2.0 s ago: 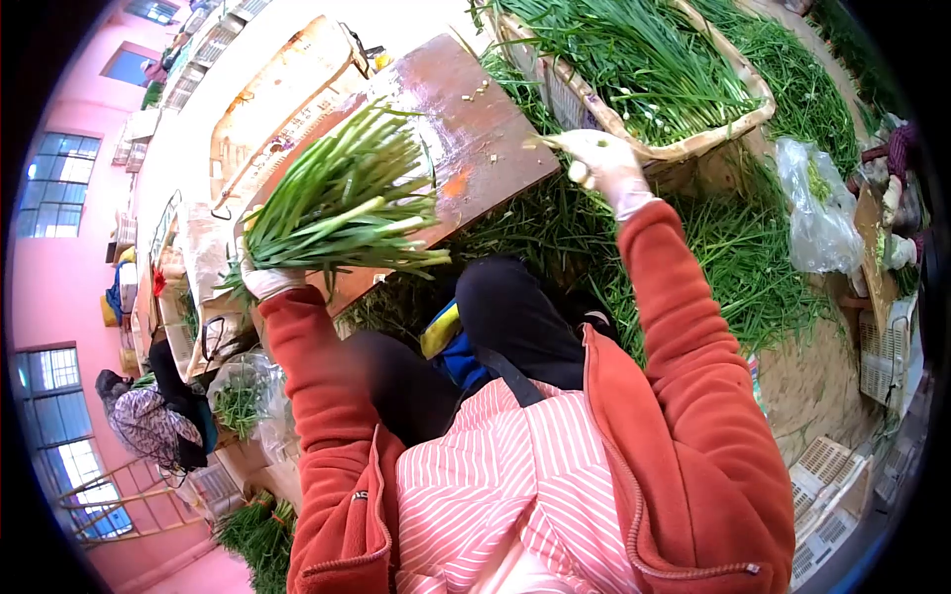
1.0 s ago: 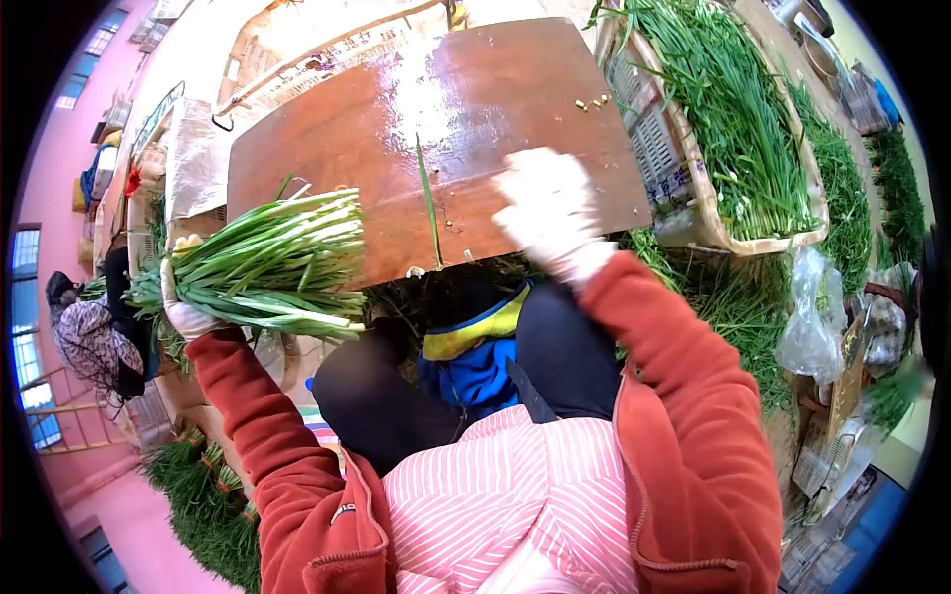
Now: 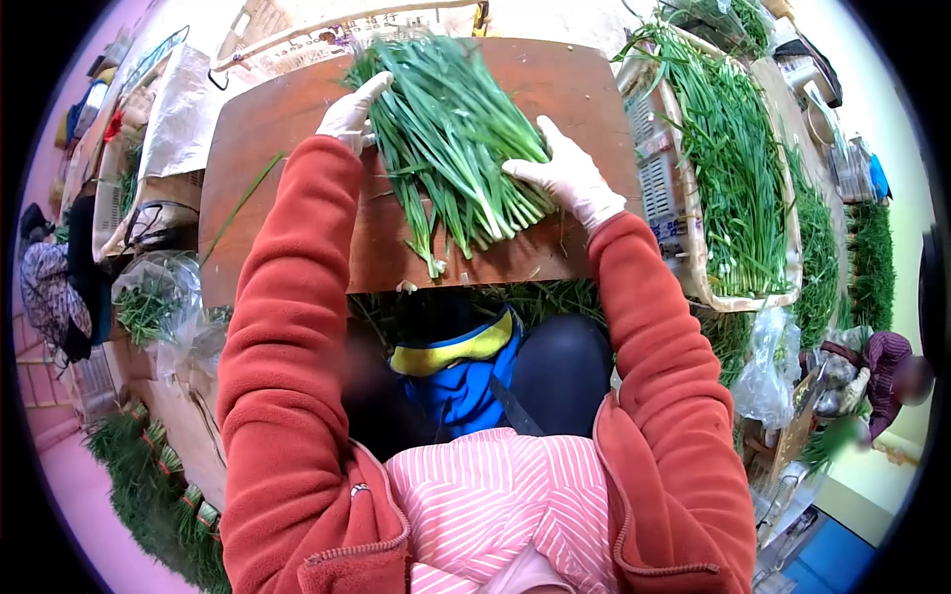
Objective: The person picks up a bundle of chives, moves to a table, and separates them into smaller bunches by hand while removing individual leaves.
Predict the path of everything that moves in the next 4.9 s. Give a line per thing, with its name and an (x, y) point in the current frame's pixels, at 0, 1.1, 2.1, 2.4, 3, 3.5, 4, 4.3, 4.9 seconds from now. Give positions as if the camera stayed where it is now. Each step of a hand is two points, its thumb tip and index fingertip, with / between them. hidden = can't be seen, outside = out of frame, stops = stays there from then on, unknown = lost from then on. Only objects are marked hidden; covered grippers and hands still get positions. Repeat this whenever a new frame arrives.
small bunch of green chives: hidden (282, 265) (328, 234) (305, 244) (261, 240) (315, 225) (364, 234) (336, 222) (361, 230)
left hand: (386, 69)/(389, 79) (322, 268)/(340, 252) (365, 250)/(383, 256) (343, 246)/(364, 254) (314, 228)/(319, 233) (362, 237)/(385, 233) (406, 251)/(433, 248) (376, 241)/(409, 233) (398, 250)/(425, 251)
right hand: (510, 171)/(543, 120) (399, 306)/(430, 300) (429, 304)/(437, 298) (432, 288)/(444, 274) (495, 351)/(500, 340) (483, 232)/(499, 230) (434, 280)/(439, 286) (467, 313)/(497, 319) (434, 290)/(435, 303)

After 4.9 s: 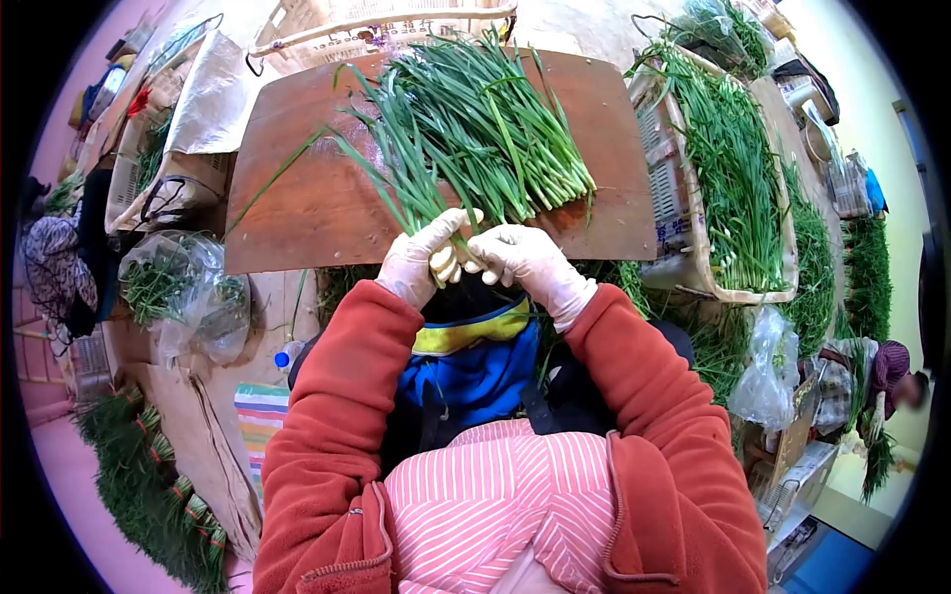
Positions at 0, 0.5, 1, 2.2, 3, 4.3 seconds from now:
small bunch of green chives: (413, 190) (357, 184) (408, 197) (389, 188) (384, 186) (388, 193)
left hand: (447, 209)/(468, 215) (399, 196)/(415, 201) (442, 213)/(468, 229) (433, 204)/(454, 205) (429, 207)/(454, 210) (414, 222)/(436, 215)
right hand: (477, 248)/(474, 263) (494, 227)/(521, 242) (457, 270)/(467, 270) (469, 245)/(467, 259) (461, 266)/(472, 258) (496, 252)/(514, 257)

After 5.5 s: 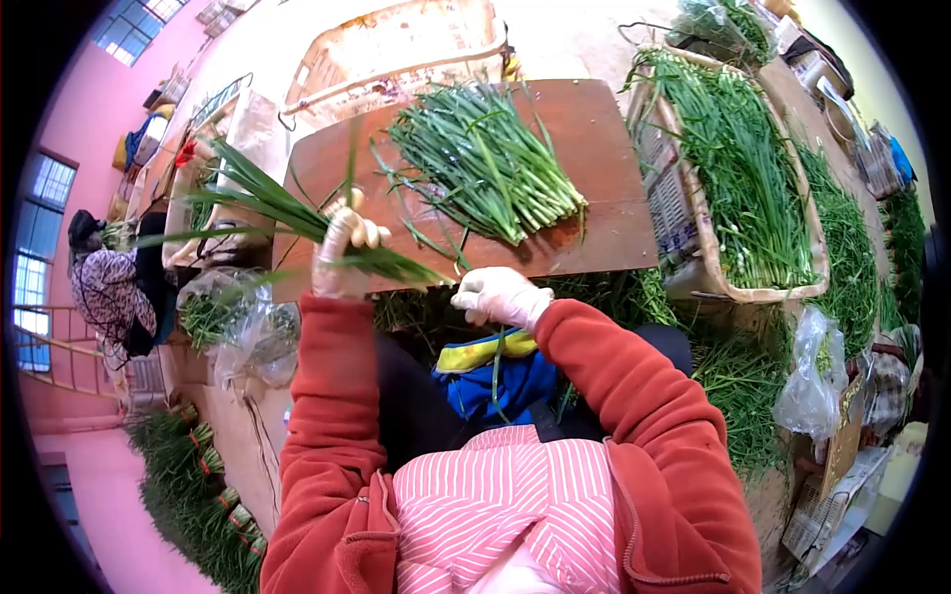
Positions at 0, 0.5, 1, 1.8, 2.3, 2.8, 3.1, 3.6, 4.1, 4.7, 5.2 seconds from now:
large bundle of green chives: (486, 160) (486, 160) (486, 160) (486, 160) (486, 160) (475, 156) (472, 157) (506, 136) (505, 155) stops
small bunch of green chives: (297, 217) (278, 211) (321, 193) (420, 188) (374, 211) (345, 199) (352, 212) stops
small bunch of green chives: hidden hidden hidden hidden hidden hidden hidden hidden hidden (449, 213) (415, 221)
left hand: (345, 214)/(357, 197) (297, 195)/(310, 176) (367, 185)/(384, 178) (289, 256)/(275, 262) (417, 229)/(418, 231) (364, 226)/(329, 221) (416, 202)/(372, 181) (508, 191)/(492, 162) (434, 213)/(444, 213) (465, 226)/(487, 238) (436, 231)/(452, 230)
right hand: (454, 299)/(460, 305) (459, 323)/(455, 313) (425, 279)/(428, 226) (438, 242)/(431, 257) (411, 278)/(417, 283) (507, 182)/(561, 140) (500, 196)/(552, 144) (519, 188)/(572, 150) (532, 200)/(551, 205) (477, 262)/(490, 271) (495, 264)/(527, 277)

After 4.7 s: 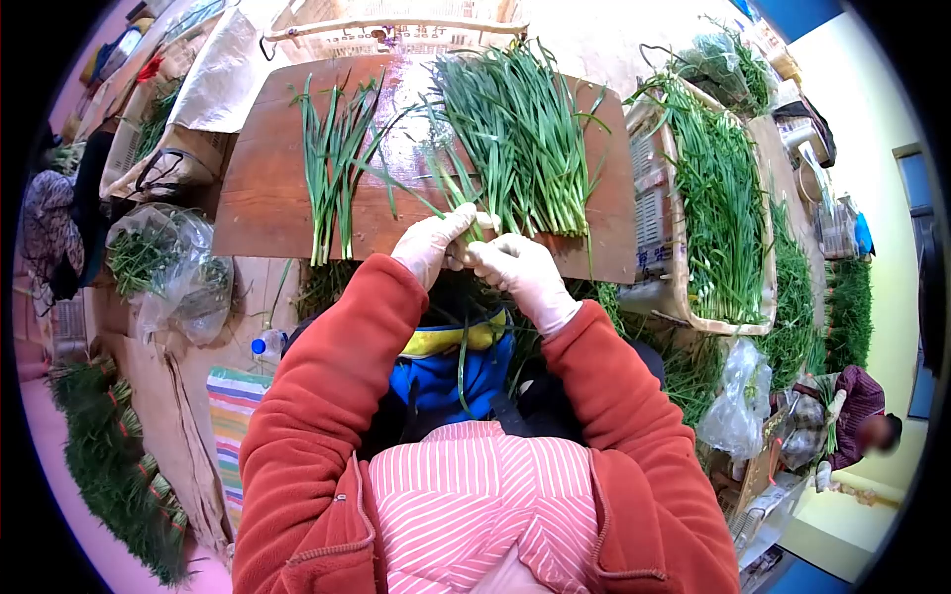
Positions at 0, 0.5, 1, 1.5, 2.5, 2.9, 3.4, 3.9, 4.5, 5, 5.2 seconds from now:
small bunch of green chives: (453, 190) (407, 190) (439, 178) (443, 192) (432, 175) (445, 180) (433, 180) (429, 192) (423, 186) (437, 181) (437, 181)
left hand: (468, 208)/(486, 225) (430, 206)/(446, 207) (460, 204)/(461, 219) (460, 215)/(482, 222) (451, 204)/(469, 216) (461, 215)/(478, 224) (443, 204)/(464, 215) (455, 223)/(467, 225) (445, 215)/(465, 215) (461, 226)/(466, 213) (462, 225)/(463, 213)
right hand: (477, 252)/(486, 262) (490, 255)/(515, 274) (470, 261)/(488, 269) (465, 241)/(460, 263) (474, 251)/(484, 262) (460, 265)/(457, 279) (461, 259)/(460, 269) (460, 258)/(470, 267) (471, 238)/(455, 257) (460, 250)/(465, 257) (457, 253)/(462, 262)

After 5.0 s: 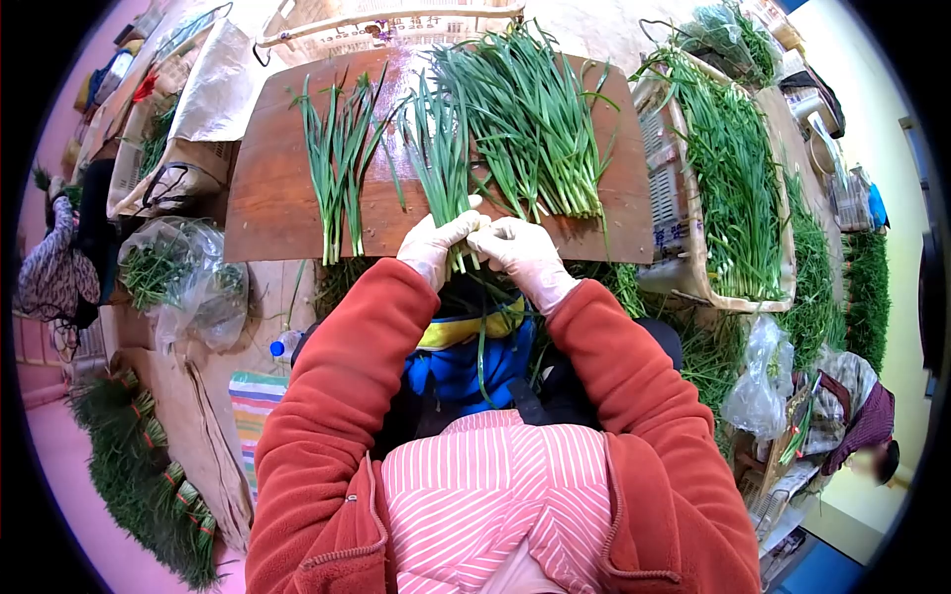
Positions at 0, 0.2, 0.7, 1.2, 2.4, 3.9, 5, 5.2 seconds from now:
small bunch of green chives: (443, 171) (442, 171) (365, 155) (413, 152) (451, 159) (518, 160) (585, 153) (588, 147)
left hand: (470, 214)/(475, 201) (471, 213)/(472, 201) (407, 176)/(409, 164) (443, 185)/(457, 178) (476, 205)/(489, 208) (502, 240)/(514, 252) (584, 211)/(601, 218) (594, 211)/(604, 217)
right hand: (471, 239)/(477, 246) (468, 243)/(474, 251) (487, 308)/(500, 302) (510, 220)/(522, 217) (472, 246)/(478, 265) (534, 189)/(523, 183) (565, 249)/(561, 227) (574, 243)/(566, 224)

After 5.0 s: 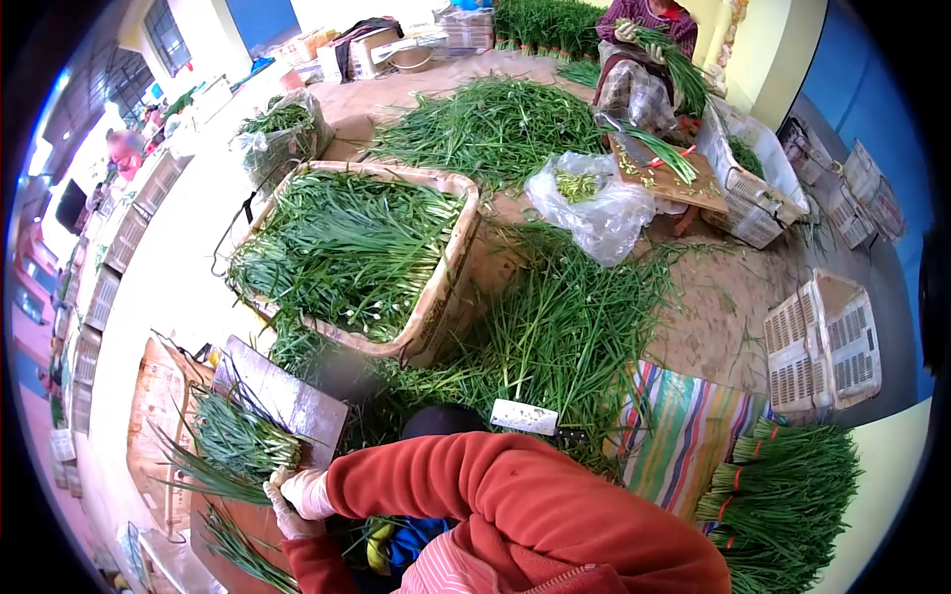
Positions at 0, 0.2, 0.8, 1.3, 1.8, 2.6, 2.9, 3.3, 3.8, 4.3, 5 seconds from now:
small bunch of green chives: (226, 480) (223, 478) (239, 476) (230, 503) (201, 514) (213, 516) (218, 530) (208, 588) (225, 568) (207, 586) (207, 586)
left hand: (264, 487)/(277, 469) (265, 481)/(279, 463) (258, 481)/(267, 468) (218, 491)/(222, 471) (217, 497)/(215, 475) (228, 496)/(224, 482) (244, 511)/(243, 501) (222, 577)/(219, 570) (257, 569)/(252, 570) (232, 565)/(228, 566) (273, 531)/(288, 527)
right hand: (291, 502)/(285, 490) (288, 495)/(283, 486) (298, 504)/(294, 494) (306, 515)/(294, 500) (303, 503)/(285, 493) (300, 514)/(261, 480) (286, 525)/(283, 522) (278, 508)/(287, 500) (313, 535)/(323, 520) (296, 522)/(296, 510) (301, 533)/(307, 516)

